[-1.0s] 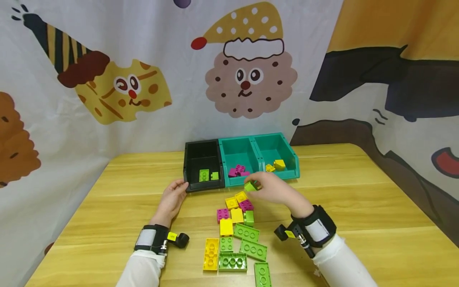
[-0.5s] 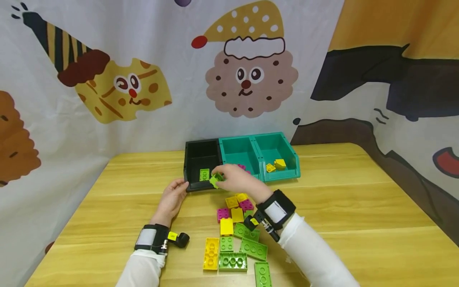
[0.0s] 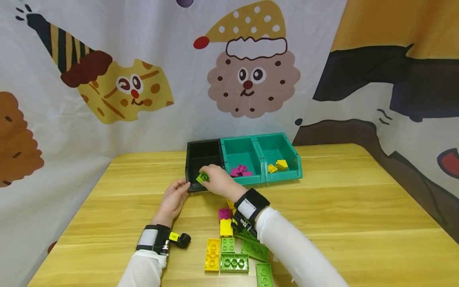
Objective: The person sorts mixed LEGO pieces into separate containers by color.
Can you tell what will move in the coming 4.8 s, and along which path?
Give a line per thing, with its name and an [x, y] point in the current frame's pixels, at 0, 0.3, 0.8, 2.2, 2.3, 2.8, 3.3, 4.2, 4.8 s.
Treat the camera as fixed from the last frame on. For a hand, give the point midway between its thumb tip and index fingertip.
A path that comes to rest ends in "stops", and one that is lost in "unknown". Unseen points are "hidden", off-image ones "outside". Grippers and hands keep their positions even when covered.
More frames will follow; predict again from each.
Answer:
right hand: [201, 178] [202, 175] [202, 178] [236, 181] [240, 183] [249, 196] [246, 219] [249, 225] [249, 223]

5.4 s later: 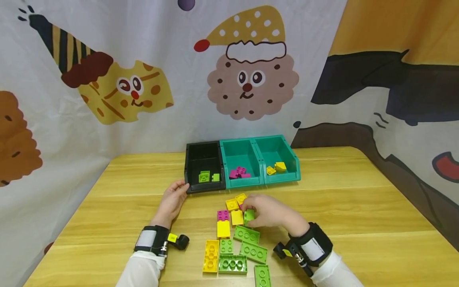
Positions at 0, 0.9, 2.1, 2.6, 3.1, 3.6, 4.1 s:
small green brick: [249, 215] [226, 182] [214, 174] [214, 172] [214, 169] stops
right hand: [247, 220] [225, 183] [216, 174] [216, 172] [214, 173] [225, 169] [238, 176]

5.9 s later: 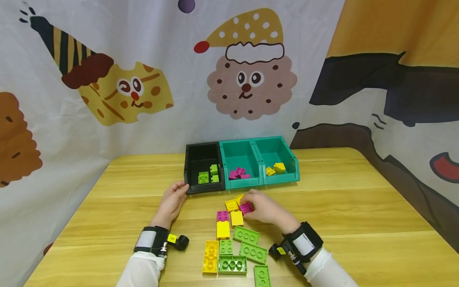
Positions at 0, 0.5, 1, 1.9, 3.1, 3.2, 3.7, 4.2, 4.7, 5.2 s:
magenta square brick: [246, 208] [247, 208] [247, 202] [247, 181] [238, 167] stops
right hand: [244, 212] [244, 212] [245, 206] [246, 182] [240, 166] [240, 167] [238, 165] [239, 164] [240, 175] [243, 184]

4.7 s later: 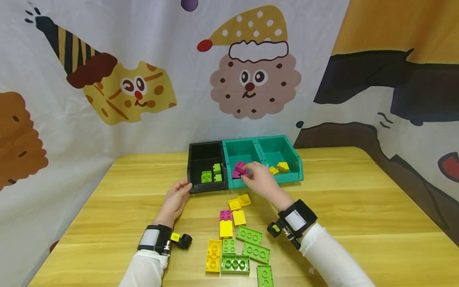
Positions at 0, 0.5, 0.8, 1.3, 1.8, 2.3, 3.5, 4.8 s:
long flat green plate: [250, 235] [250, 235] [250, 235] [250, 235] [250, 235] [249, 235] [250, 238] [252, 226]
right hand: [243, 174] [246, 184] [251, 188] [254, 193] [249, 212] [248, 239] [251, 239] [252, 225]

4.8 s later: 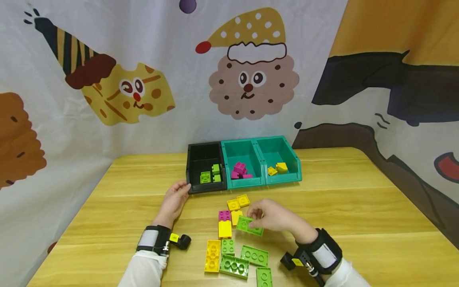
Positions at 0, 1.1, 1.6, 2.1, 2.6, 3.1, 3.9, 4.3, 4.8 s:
long flat green plate: [250, 226] [220, 174] [211, 172] stops
right hand: [251, 226] [222, 173] [215, 173] [212, 178] [213, 177] [214, 181] [227, 168] [237, 181] [249, 189]

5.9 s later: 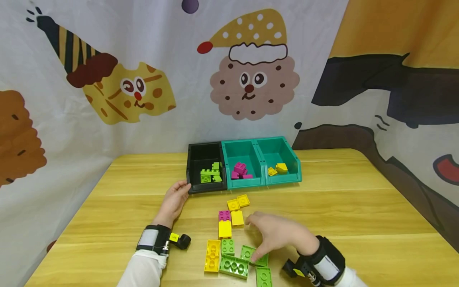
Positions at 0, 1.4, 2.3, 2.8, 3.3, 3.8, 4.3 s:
long flat green plate: [254, 256] [253, 254] [255, 251] [256, 248] [257, 241] [248, 218] [237, 191]
right hand: [250, 244] [247, 259] [248, 254] [250, 252] [252, 244] [244, 221] [234, 194]

